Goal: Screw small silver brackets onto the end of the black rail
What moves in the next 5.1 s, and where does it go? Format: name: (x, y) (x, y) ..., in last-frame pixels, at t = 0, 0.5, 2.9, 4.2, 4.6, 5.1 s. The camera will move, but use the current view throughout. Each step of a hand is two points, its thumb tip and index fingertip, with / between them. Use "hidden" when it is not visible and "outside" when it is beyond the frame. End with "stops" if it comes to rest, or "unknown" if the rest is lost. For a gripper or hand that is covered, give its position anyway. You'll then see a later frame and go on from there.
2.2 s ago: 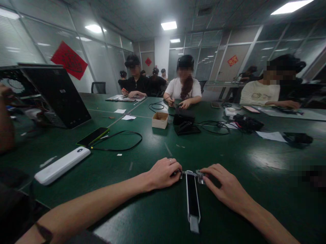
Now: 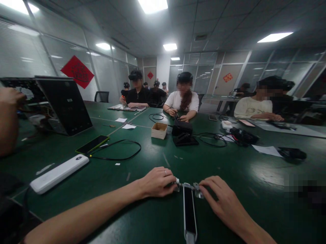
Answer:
right hand: (201, 188)/(198, 188) (199, 192)/(196, 189) (274, 188)/(280, 194) (198, 192)/(194, 188) stops

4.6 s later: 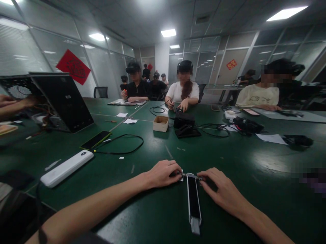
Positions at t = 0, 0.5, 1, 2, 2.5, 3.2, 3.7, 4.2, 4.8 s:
black rail with silver frame: (194, 200) (193, 198) (192, 198) (193, 199) (194, 200) (194, 199) (193, 198) (235, 170) (255, 151)
small silver bracket: (182, 176) (182, 175) (182, 175) (182, 175) (181, 175) (181, 176) (178, 173) (216, 160) (240, 148)
small silver bracket: (201, 180) (200, 177) (201, 178) (201, 180) (201, 178) (201, 179) (216, 168) (229, 159) hidden
right hand: (202, 181)/(197, 177) (203, 181)/(198, 178) (202, 180)/(198, 179) (203, 181)/(199, 178) (203, 180)/(200, 179) (203, 180)/(200, 176) (186, 186)/(193, 185) (229, 166)/(235, 165) (250, 151)/(248, 143)

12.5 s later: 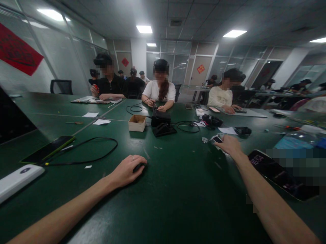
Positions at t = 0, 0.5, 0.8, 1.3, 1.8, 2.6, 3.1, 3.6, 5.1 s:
black rail with silver frame: (221, 144) (220, 143) (223, 145) (224, 145) (225, 145) (225, 148) (225, 149) (222, 148) (161, 198)
left hand: (142, 167)/(147, 165) (143, 167)/(147, 165) (143, 167)/(147, 165) (144, 166)/(147, 164) (144, 166)/(147, 165) (144, 167)/(147, 165) (143, 167)/(147, 166) (143, 167)/(147, 166) (151, 178)/(154, 177)
right hand: (215, 142)/(221, 143) (215, 142)/(220, 138) (215, 139)/(219, 142) (220, 137)/(218, 140) (222, 136)/(219, 138) (220, 139)/(218, 142) (219, 140)/(218, 143) (212, 140)/(216, 143) (204, 137)/(212, 135)

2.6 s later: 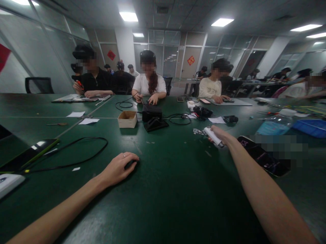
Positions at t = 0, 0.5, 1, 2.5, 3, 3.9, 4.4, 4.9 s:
black rail with silver frame: (214, 138) (214, 138) (211, 138) (154, 192) stops
small silver bracket: (196, 131) (196, 131) (196, 131) (196, 131) (194, 133) (175, 151) stops
small silver bracket: (202, 132) (202, 132) hidden hidden hidden (180, 154) stops
left hand: (135, 163)/(139, 161) (134, 163)/(139, 162) (134, 164)/(138, 162) (143, 174)/(146, 172) (144, 171)/(145, 172) (143, 172)/(146, 171) stops
right hand: (209, 129)/(208, 133) (209, 130)/(207, 133) (201, 130)/(205, 133) (194, 128)/(202, 126) (196, 127)/(200, 127) (174, 153)/(177, 144) (180, 158)/(180, 142) (189, 153)/(185, 142)

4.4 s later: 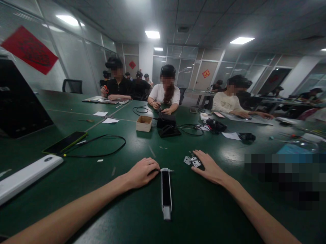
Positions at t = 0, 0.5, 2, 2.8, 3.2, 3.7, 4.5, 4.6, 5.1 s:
black rail with silver frame: (166, 191) (166, 191) (168, 193) (169, 193) (169, 193) (173, 193) (172, 199) stops
left hand: (157, 172)/(160, 172) (156, 172)/(159, 172) (159, 173)/(158, 173) (159, 174)/(160, 175) (159, 174)/(160, 175) (161, 174)/(163, 174) (163, 178)/(166, 177) stops
right hand: (192, 167)/(193, 151) (202, 162)/(198, 152) (176, 172)/(173, 168) (175, 174)/(173, 171) (175, 176)/(173, 172) (176, 173)/(174, 170) (175, 179)/(171, 175) (176, 181)/(172, 174) (204, 159)/(199, 154)

